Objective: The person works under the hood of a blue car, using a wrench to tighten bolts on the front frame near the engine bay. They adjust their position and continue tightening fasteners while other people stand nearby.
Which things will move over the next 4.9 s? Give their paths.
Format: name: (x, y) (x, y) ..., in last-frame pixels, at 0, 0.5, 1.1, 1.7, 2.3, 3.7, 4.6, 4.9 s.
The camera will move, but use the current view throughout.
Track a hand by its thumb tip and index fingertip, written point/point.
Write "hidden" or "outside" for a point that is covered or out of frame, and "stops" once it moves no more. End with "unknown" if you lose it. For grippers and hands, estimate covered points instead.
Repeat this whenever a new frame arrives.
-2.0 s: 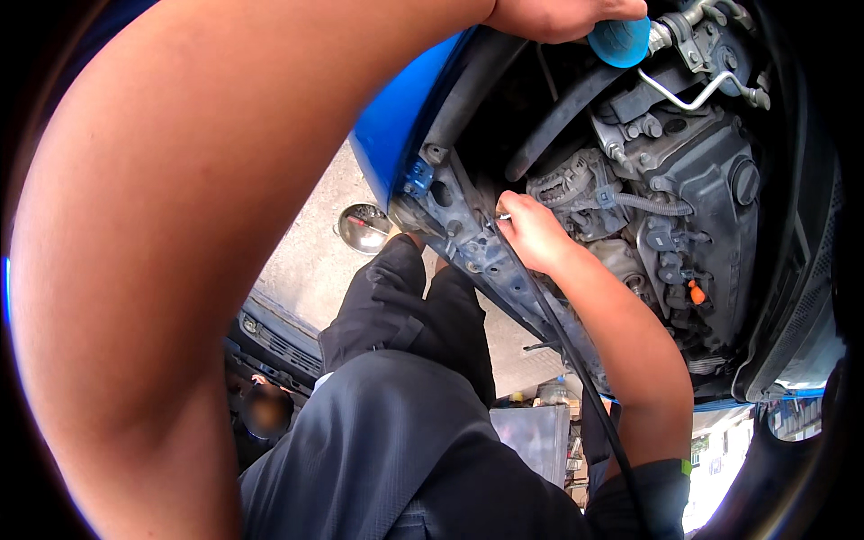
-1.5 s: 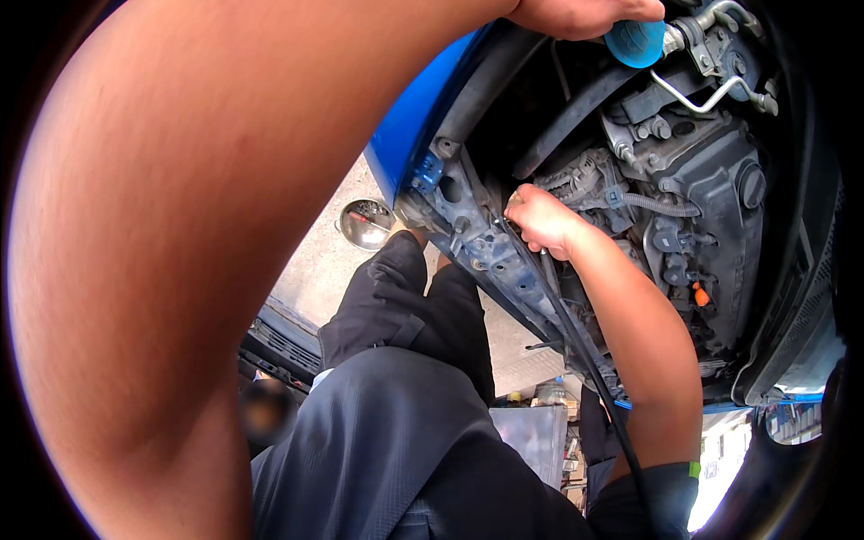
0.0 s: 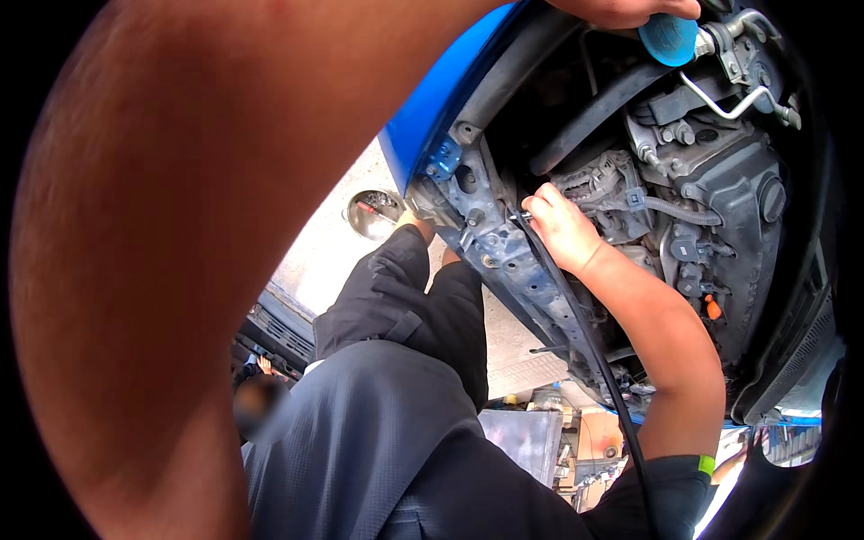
left hand: (658, 9)/(651, 3) (650, 8)/(644, 0) (641, 3)/(647, 2) (643, 3)/(645, 0) (645, 3)/outside (649, 8)/(652, 4) (640, 4)/(647, 2) (633, 1)/outside

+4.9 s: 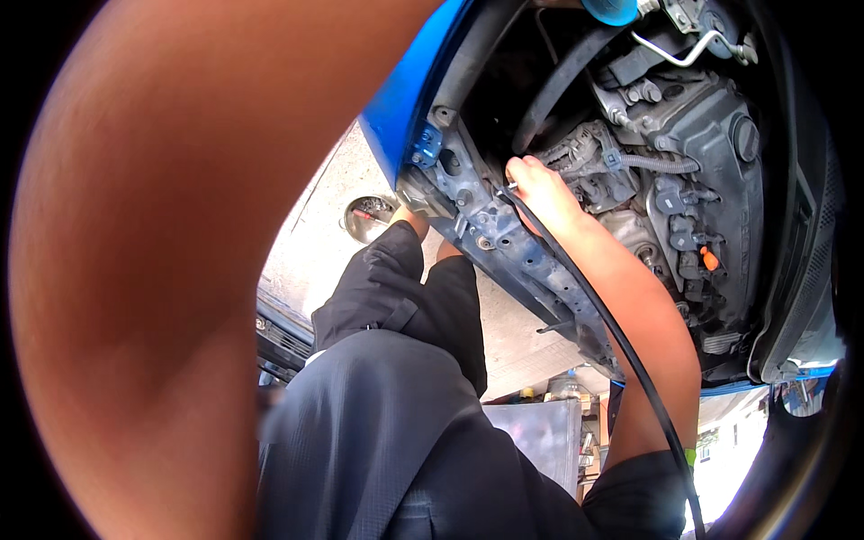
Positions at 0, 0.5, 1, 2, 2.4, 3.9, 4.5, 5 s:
chrome ratchet wrench with socket: (513, 186) (502, 185) (507, 184) (543, 171) (545, 164) (530, 196) (548, 193) (548, 197)
right hand: (519, 188)/(514, 176) (507, 188)/(514, 166) (525, 174)/(513, 158) (539, 181)/(537, 161) (535, 163)/(542, 156) (523, 183)/(531, 174) (543, 194)/(554, 178) (544, 195)/(547, 189)

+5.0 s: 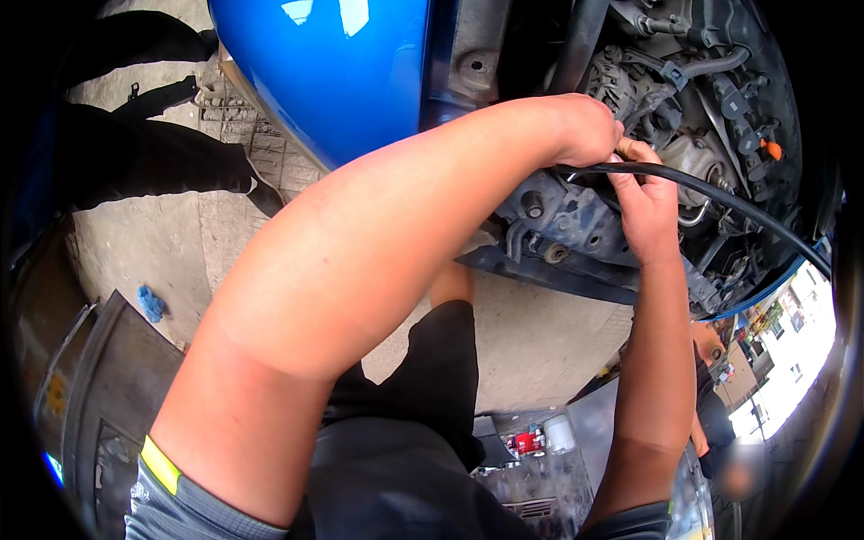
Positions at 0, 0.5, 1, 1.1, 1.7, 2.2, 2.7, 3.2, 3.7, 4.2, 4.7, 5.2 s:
chrome ratchet wrench with socket: (613, 158) (600, 150) (602, 145) (604, 144) (602, 143) (599, 149) (601, 156) (600, 153) (608, 153) (596, 153) (597, 156) (604, 159)
left hand: (622, 141)/(595, 157) (619, 137)/(594, 158) (620, 135)/(600, 158) (631, 135)/(600, 158) (615, 138)/(597, 156) (615, 141)/(596, 165) (616, 139)/(595, 167) (597, 141)/(598, 158) (616, 138)/(590, 163) stops
right hand: (608, 158)/(603, 149) (606, 157)/(604, 147) (606, 150)/(611, 150) (608, 151)/(614, 151) (615, 159)/(609, 145) (611, 155)/(596, 142) (614, 167)/(620, 158) (623, 164)/(629, 172) (618, 181)/(626, 168) (612, 164)/(618, 160) (623, 178)/(627, 183) (607, 161)/(599, 152)

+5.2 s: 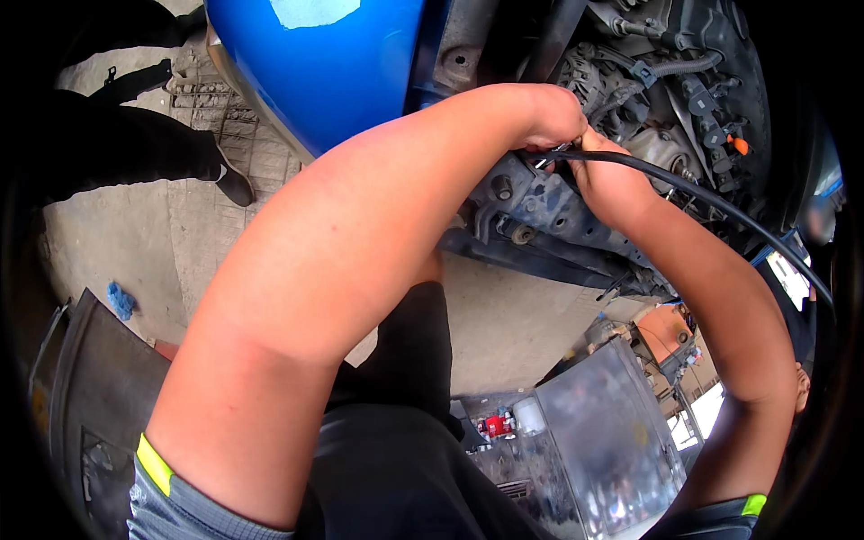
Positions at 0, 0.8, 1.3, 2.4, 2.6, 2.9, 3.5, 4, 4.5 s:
right hand: (572, 147)/(564, 139) (581, 159)/(581, 160) (566, 143)/(562, 135) (564, 145)/(560, 137) (571, 148)/(568, 147) (581, 172)/(577, 168) (567, 144)/(563, 126) (583, 178)/(569, 160) (573, 156)/(576, 138)

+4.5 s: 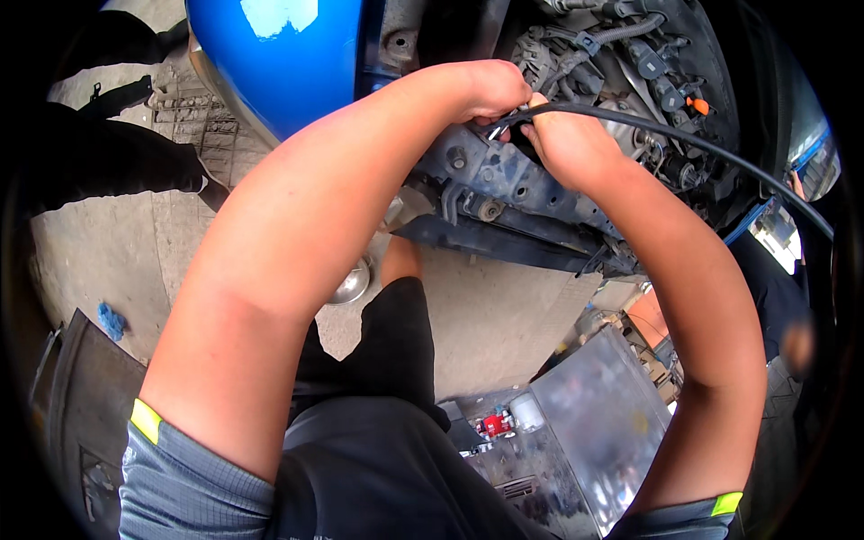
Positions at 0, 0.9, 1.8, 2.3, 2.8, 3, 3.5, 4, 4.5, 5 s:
chrome ratchet wrench with socket: (521, 111) (529, 115) (532, 121) (528, 119) (534, 116) (543, 121) (539, 123) (530, 112) (541, 129) (529, 117)
right hand: (533, 133)/(535, 116) (539, 130)/(537, 129) (547, 136)/(563, 152) (534, 129)/(531, 124) (543, 125)/(555, 148) (547, 140)/(565, 152) (537, 138)/(549, 136) (531, 118)/(544, 144) (544, 151)/(565, 151) (528, 136)/(536, 129)

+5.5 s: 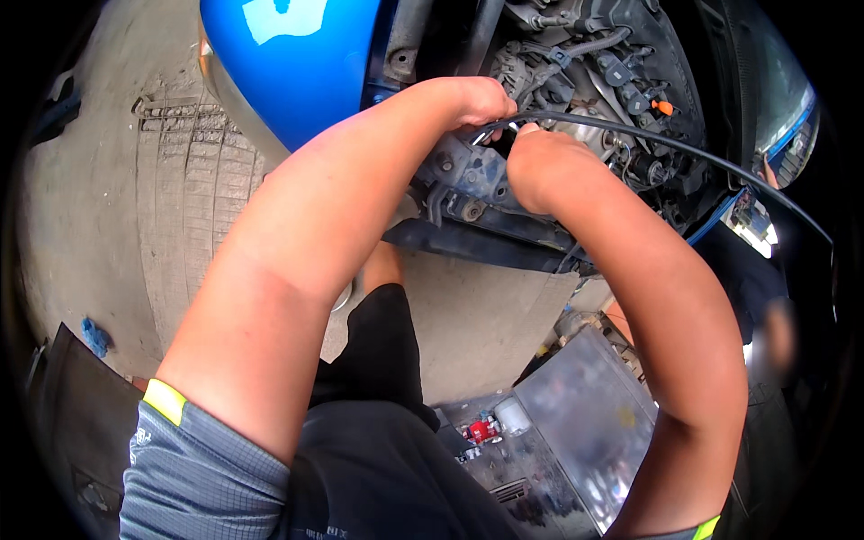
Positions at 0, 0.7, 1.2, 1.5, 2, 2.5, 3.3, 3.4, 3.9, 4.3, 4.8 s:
chrome ratchet wrench with socket: (514, 127) (508, 124) (512, 128) (508, 127) (506, 125) (493, 133) (492, 128) (495, 137) (498, 126) (485, 120) (481, 134)
left hand: (513, 118)/(509, 136) (507, 118)/(505, 135) (508, 117)/(501, 135) (514, 114)/(503, 137) (502, 114)/(497, 134) (501, 117)/(495, 132) (503, 114)/(501, 137) (506, 119)/(501, 141) (502, 118)/(488, 123) (450, 140)/(450, 128) (446, 162)/(439, 139)
right hand: (541, 171)/(540, 151) (526, 147)/(527, 141) (541, 164)/(537, 150) (516, 145)/(514, 134) (547, 172)/(539, 157) (495, 139)/(490, 137) (503, 121)/(507, 147) (501, 124)/(508, 141) (497, 124)/(494, 112) (489, 118)/(490, 123) (487, 114)/(496, 128)

